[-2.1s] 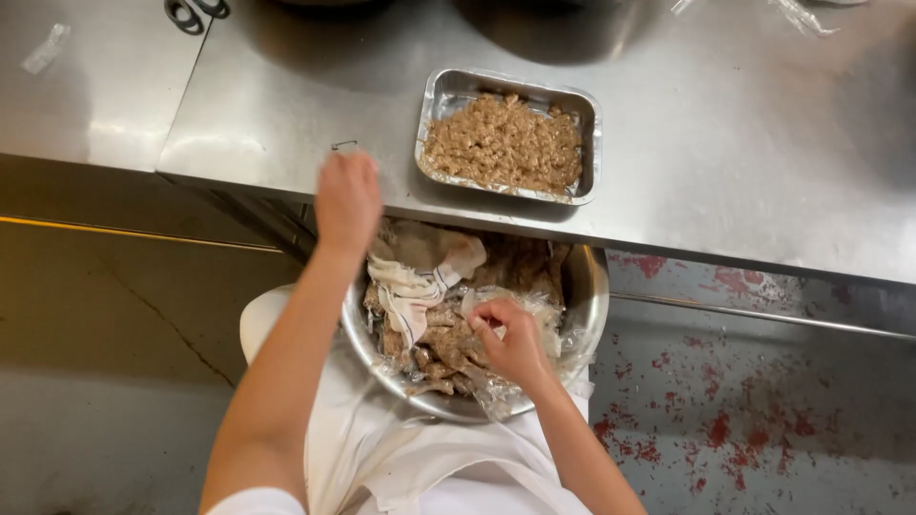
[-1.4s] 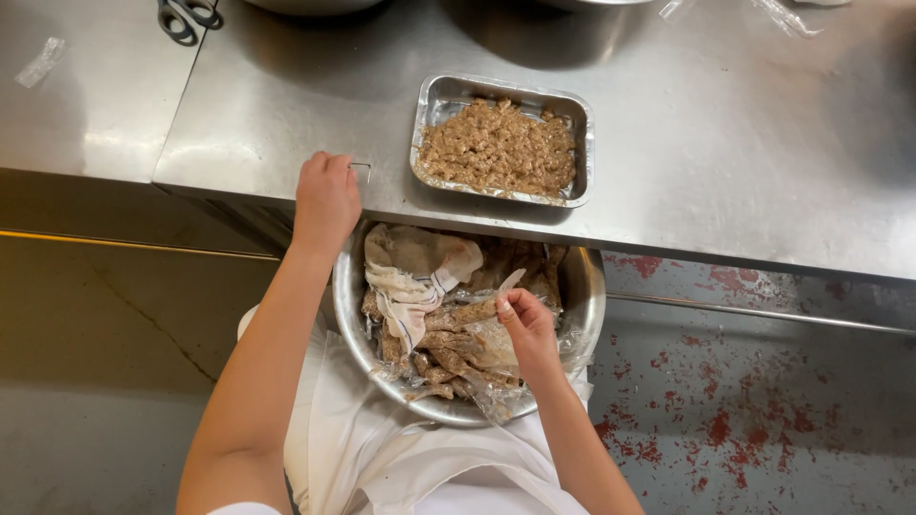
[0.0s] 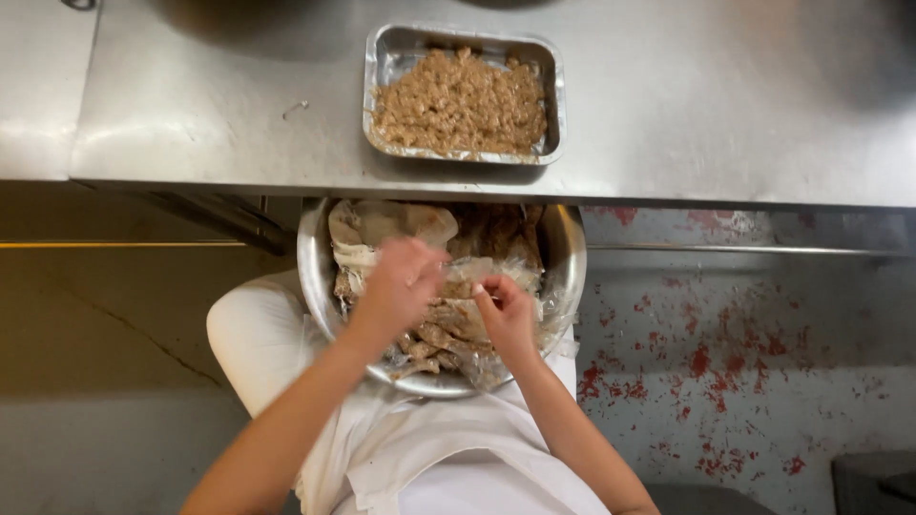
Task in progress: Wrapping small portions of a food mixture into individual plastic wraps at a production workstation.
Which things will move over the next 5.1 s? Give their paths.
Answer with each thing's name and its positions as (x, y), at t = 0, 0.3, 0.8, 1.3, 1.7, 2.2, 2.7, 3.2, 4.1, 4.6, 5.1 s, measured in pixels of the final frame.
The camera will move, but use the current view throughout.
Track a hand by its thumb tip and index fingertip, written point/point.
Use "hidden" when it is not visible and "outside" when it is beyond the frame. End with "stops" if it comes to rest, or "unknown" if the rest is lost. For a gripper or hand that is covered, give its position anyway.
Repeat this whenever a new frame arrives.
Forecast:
white cloth with dark stripes: (375, 236) (375, 236) (375, 236) (375, 236) (415, 262) (402, 270) stops
small plastic-wrapped roll of food mixture: (458, 289) (458, 308) (455, 317) (472, 311) (461, 296) (447, 278) (498, 311) (473, 331) (624, 314) (484, 291) (440, 321)
left hand: (442, 275)/(448, 262) (454, 307)/(450, 312) (457, 316)/(460, 312) (469, 284)/(470, 282) (467, 286)/(458, 278) (474, 303)/(452, 245) (493, 344)/(514, 287) (444, 232)/(456, 261) (484, 219)/(483, 207) (483, 276)/(492, 286) (426, 228)/(428, 223)
right hand: (476, 287)/(476, 285) (463, 305)/(461, 294) (464, 317)/(463, 313) (473, 296)/(462, 291) (458, 287)/(453, 288) (468, 263)/(457, 251) (502, 316)/(502, 315) (478, 305)/(469, 317) (641, 302)/(621, 310) (490, 286)/(492, 294) (443, 312)/(444, 306)

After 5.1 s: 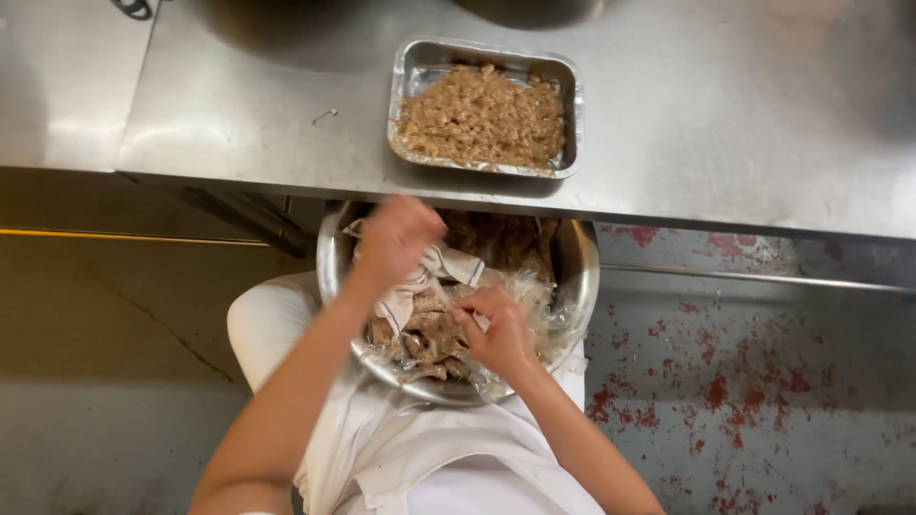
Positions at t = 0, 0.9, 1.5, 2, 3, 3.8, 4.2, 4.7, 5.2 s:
white cloth with dark stripes: (418, 280) (418, 280) (418, 280) (418, 280) (456, 270) (414, 251) stops
small plastic-wrapped roll of food mixture: (449, 323) (485, 305) (486, 312) (477, 320) (453, 314) (535, 289) (513, 311) (492, 335) (504, 329)
left hand: (441, 231)/(443, 227) (459, 278)/(465, 289) (487, 310)/(488, 306) (478, 325)/(478, 318) (463, 308)/(469, 300) (470, 265)/(474, 233) (504, 261)/(515, 271) (451, 232)/(459, 234) (506, 323)/(494, 315)
right hand: (453, 314)/(454, 308) (496, 280)/(494, 280) (489, 306)/(489, 303) (481, 320)/(489, 314) (453, 320)/(450, 321) (526, 284)/(523, 281) (520, 301)/(499, 301) (497, 319)/(488, 330) (501, 328)/(504, 334)

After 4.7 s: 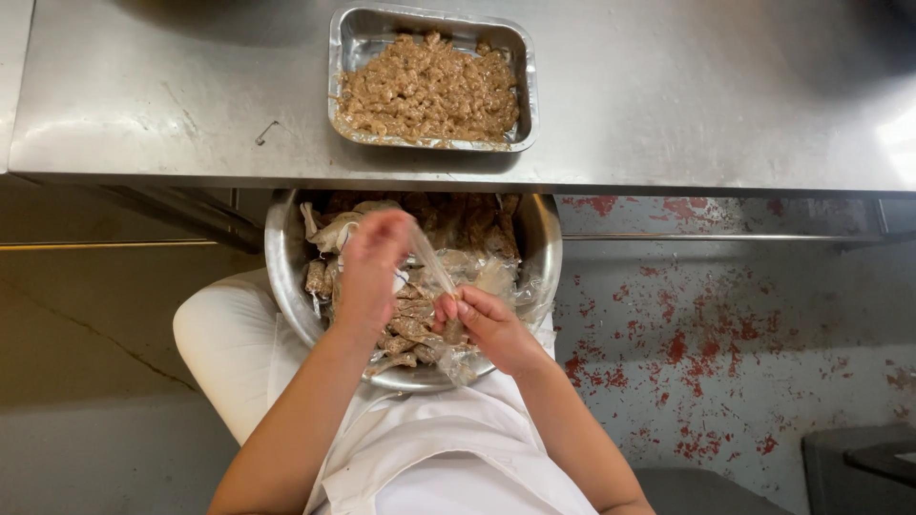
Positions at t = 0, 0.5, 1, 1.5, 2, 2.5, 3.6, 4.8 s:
small plastic-wrapped roll of food mixture: (454, 322) (467, 313) (513, 284) (433, 291) (431, 305) (444, 302) (494, 274) (452, 319)
left hand: (401, 218)/(410, 218) (468, 307)/(455, 300) (448, 272)/(438, 214) (430, 265)/(435, 278) (433, 309)/(432, 309) (442, 298)/(446, 294) (320, 197)/(304, 106) (420, 224)/(434, 249)
right hand: (458, 304)/(450, 317) (465, 311)/(468, 317) (513, 275)/(514, 285) (439, 282)/(437, 277) (444, 296)/(437, 287) (456, 297)/(447, 292) (503, 258)/(492, 265) (455, 291)/(444, 300)

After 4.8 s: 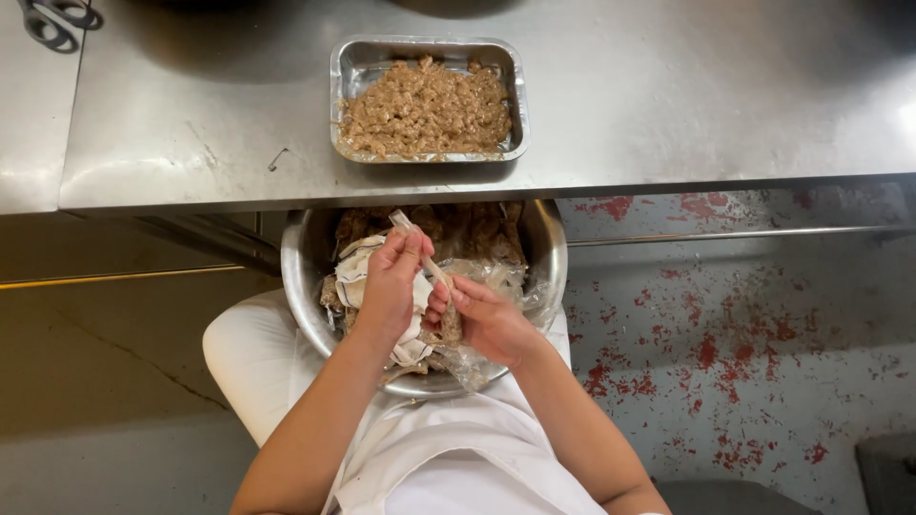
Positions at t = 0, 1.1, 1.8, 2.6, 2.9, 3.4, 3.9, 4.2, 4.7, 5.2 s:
small plastic-wrapped roll of food mixture: (451, 319) (569, 280) (430, 302) (434, 292) (439, 291) (443, 295) (438, 323) (445, 356) (439, 353) (444, 333)
metal safety pin: (278, 159) (278, 159) (278, 159) hidden hidden (260, 162) (238, 143) stops
left hand: (417, 231)/(432, 254) (439, 212)/(437, 160) (435, 278)/(435, 289) (321, 198)/(317, 203) (426, 261)/(428, 256) (273, 147)/(271, 137) (434, 322)/(432, 323) (445, 352)/(445, 354) (444, 352)/(442, 344) (431, 320)/(427, 322)
right hand: (452, 292)/(443, 301) (568, 269)/(562, 277) (428, 302)/(432, 298) (459, 274)/(457, 278) (466, 273)/(464, 275) (464, 279)/(462, 281) (443, 316)/(442, 316) (455, 344)/(451, 336) (448, 353)/(450, 345) (447, 327)/(442, 323)

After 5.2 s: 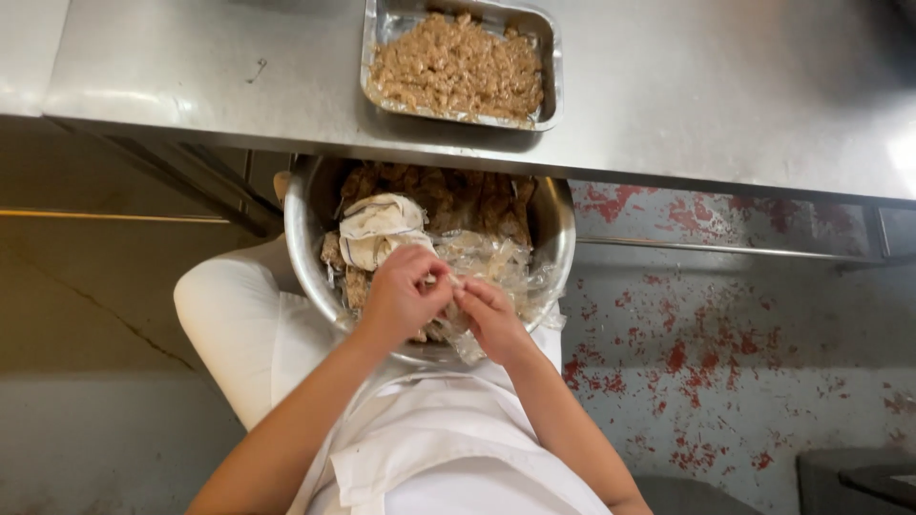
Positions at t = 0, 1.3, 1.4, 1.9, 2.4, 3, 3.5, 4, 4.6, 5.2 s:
small plastic-wrapped roll of food mixture: (457, 298) (502, 259) (497, 267) (487, 280) (482, 287) (586, 291) (448, 230) (460, 266) (451, 283) (454, 284)
left hand: (448, 280)/(444, 281) (349, 18)/outside (458, 227)/(460, 194) (481, 206)/(481, 217) (474, 269)/(495, 241) (409, 113)/(435, 68) (465, 264)/(477, 278) (456, 254)/(462, 239) (445, 278)/(447, 271) (450, 243)/(452, 238)
right hand: (457, 293)/(452, 289) (510, 259)/(503, 261) (508, 264)/(502, 270) (490, 247)/(477, 243) (475, 260)/(459, 254) (592, 270)/(573, 285) (474, 229)/(472, 229) (467, 265)/(468, 257) (452, 270)/(461, 259) (454, 254)/(444, 260)

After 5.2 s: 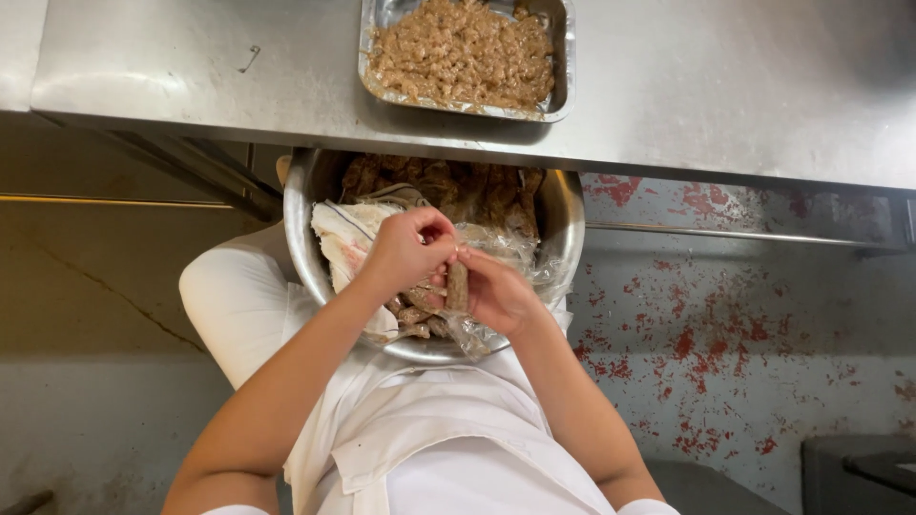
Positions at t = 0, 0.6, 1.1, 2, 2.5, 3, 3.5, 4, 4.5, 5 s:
white cloth with dark stripes: (353, 246) (379, 249) (432, 242) (396, 221) stops
small plastic-wrapped roll of food mixture: (458, 283) (474, 275) (447, 279) (474, 254) (466, 245) (481, 248) (474, 262) (477, 281) (482, 269) (472, 282)
left hand: (453, 242)/(455, 236) (410, 244)/(401, 239) (430, 227)/(435, 211) (447, 237)/(451, 232) (442, 242)/(447, 238) (481, 293)/(487, 288) (479, 313)/(491, 307) (475, 282)/(470, 282) (471, 298)/(475, 297) (472, 281)/(471, 289)
right hand: (458, 253)/(447, 259) (482, 248)/(467, 256) (458, 271)/(448, 271) (506, 256)/(492, 243) (500, 267)/(470, 274) (483, 274)/(472, 277) (487, 292)/(482, 307) (479, 274)/(483, 275) (483, 295)/(489, 298) (479, 283)/(480, 283)

